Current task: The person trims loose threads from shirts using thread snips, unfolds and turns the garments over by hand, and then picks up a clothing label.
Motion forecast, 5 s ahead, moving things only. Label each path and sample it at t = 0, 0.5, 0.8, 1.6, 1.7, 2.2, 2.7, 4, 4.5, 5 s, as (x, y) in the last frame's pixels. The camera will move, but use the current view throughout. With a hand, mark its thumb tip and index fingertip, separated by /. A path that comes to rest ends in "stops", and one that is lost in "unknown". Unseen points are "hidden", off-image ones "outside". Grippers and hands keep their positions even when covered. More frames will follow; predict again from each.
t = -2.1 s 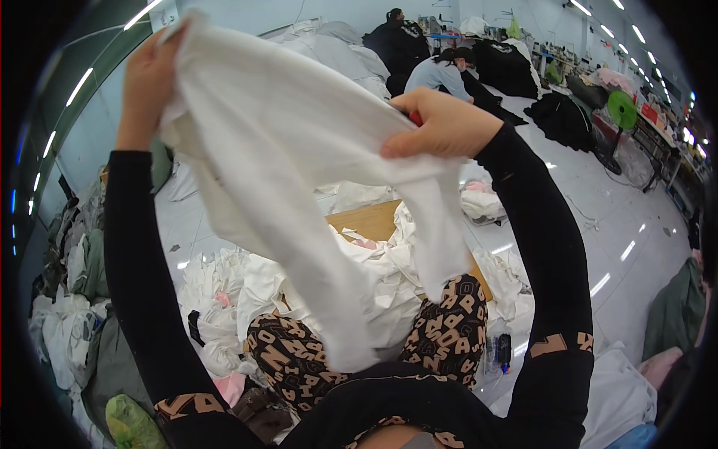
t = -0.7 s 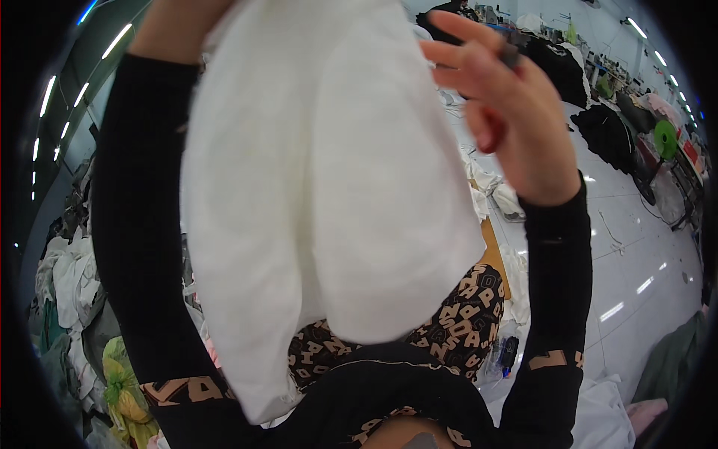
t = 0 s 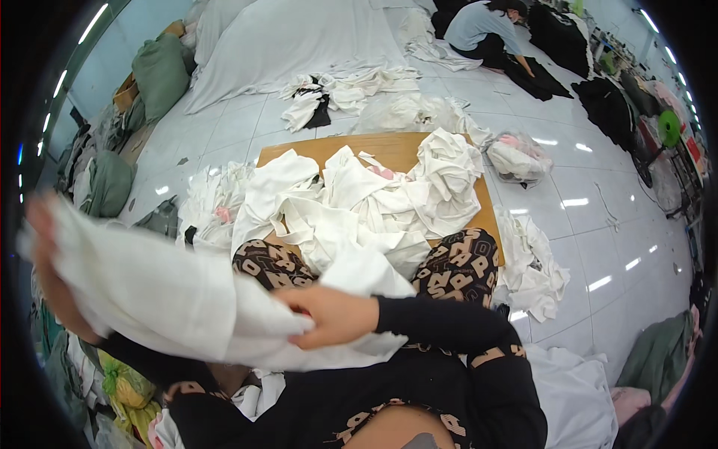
white shirt with black script print: (213, 303) (298, 322) stops
plain white shirt: (342, 230) (330, 231) (341, 194) (348, 59) (334, 71) (152, 103) (125, 145) (296, 60) (240, 124) (234, 106)
red-handled thread snips: (357, 214) (338, 241) (355, 119) outside outside (234, 90) (214, 152) hidden (317, 71) outside
left hand: (49, 236)/(57, 211) (232, 301)/(221, 288) (309, 202)/(304, 178) outside outside unknown
right hand: (297, 344)/(269, 312) (334, 246)/(343, 224) (335, 120)/(339, 125) outside outside (199, 115)/(219, 77) (193, 176)/(197, 164) outside (260, 88)/(277, 64) (287, 1)/outside

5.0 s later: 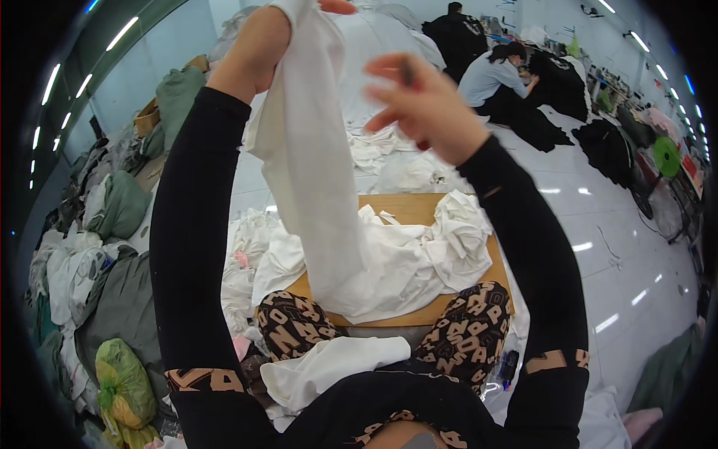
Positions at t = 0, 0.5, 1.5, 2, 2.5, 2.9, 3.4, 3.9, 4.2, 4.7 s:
white shirt with black script print: (331, 365) (331, 365) (331, 365) (331, 365) (331, 365) (331, 365) (324, 339) (313, 230) (309, 197) (375, 177)
plain white shirt: (314, 168) (422, 166) (391, 144) (351, 119) (342, 148) (217, 222) (223, 255) hidden hidden hidden
red-handled thread snips: (411, 90) (509, 47) (589, 20) outside hidden hidden hidden hidden hidden hidden
left hand: outside/(344, 9) (365, 134)/(372, 109) (275, 16)/(275, 18) (204, 15)/(204, 13) (245, 37)/(240, 40) (176, 109)/(165, 97) (300, 353)/(314, 314) (244, 229)/(250, 209) (248, 127)/(267, 107) (341, 127)/(352, 123)
right hand: (375, 88)/(377, 81) (475, 2)/(485, 11) (576, 24)/(586, 17) outside outside (371, 325)/(373, 312) (355, 303)/(350, 292) (418, 189)/(418, 186) (336, 137)/(331, 86) (454, 94)/(461, 116)

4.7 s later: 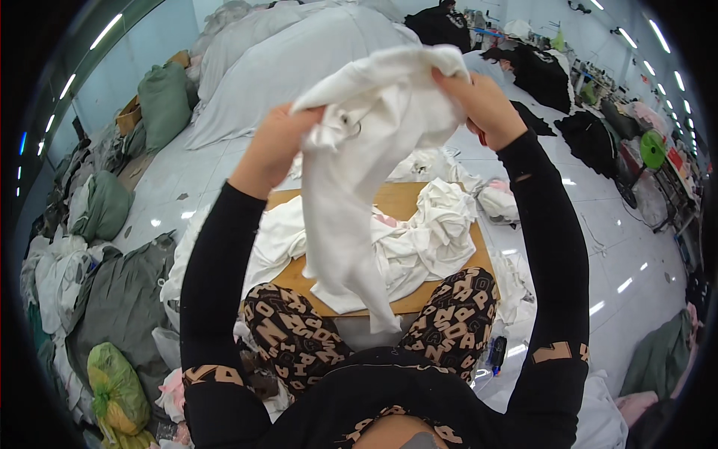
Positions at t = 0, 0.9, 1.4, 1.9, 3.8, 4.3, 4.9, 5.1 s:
white shirt with black script print: (359, 157) (383, 163) (391, 154) (418, 138) (560, 88) (512, 204) (448, 263) (444, 262)
red-handled thread snips: hidden (535, 73) (512, 23) (605, 8) (647, 74) (544, 143) (497, 229) (506, 242)
left hand: (326, 109)/(335, 106) (387, 23)/(395, 20) (316, 84)/(316, 74) (265, 69)/(270, 67) outside (512, 176)/(510, 175) (447, 248)/(453, 249) (447, 262)/(450, 256)
right hand: (437, 76)/(444, 98) (493, 85)/(495, 32) (508, 21)/(503, 10) (597, 4)/outside (627, 64)/(615, 67) (532, 175)/(528, 165) (479, 240)/(477, 236) (485, 240)/(479, 231)

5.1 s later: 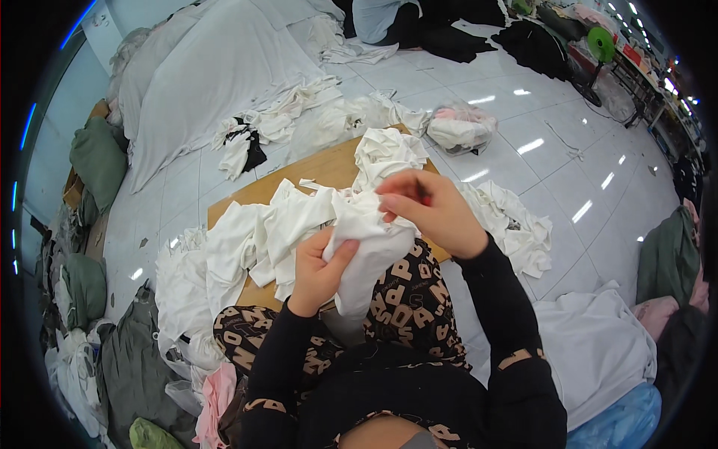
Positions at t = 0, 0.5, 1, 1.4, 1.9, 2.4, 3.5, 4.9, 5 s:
white shirt with black script print: (348, 247) (334, 263) (309, 260) (283, 265) (281, 265) (305, 244) (307, 229) (309, 223) (302, 217)
left hand: (355, 243)/(360, 233) (386, 316)/(401, 307) (322, 278)/(318, 272) (231, 243)/(234, 239) (221, 239)/(223, 235) (196, 200)/(194, 190) (313, 234)/(322, 227) (250, 231)/(256, 224) (244, 232)/(249, 228)
right hand: (388, 205)/(381, 194) (500, 240)/(495, 242) (510, 300)/(510, 302) (451, 331)/(452, 326) (457, 327)/(461, 325) (515, 244)/(515, 243) (391, 244)/(389, 243) (439, 247)/(449, 250) (408, 235)/(414, 235)

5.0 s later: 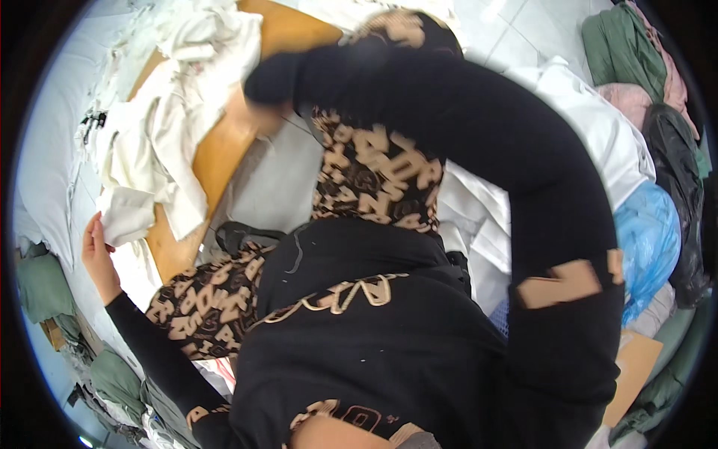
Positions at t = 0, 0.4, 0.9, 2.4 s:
white shirt with black script print: (157, 146) (158, 154) (148, 157) (148, 157)
left hand: (99, 224)/(103, 214) (112, 247)/(100, 229) (120, 239)/(113, 221) (110, 189)/(117, 176)
right hand: (259, 76)/(270, 73) (272, 139)/(272, 134) (286, 158)/(285, 155) (111, 149)/(122, 153)

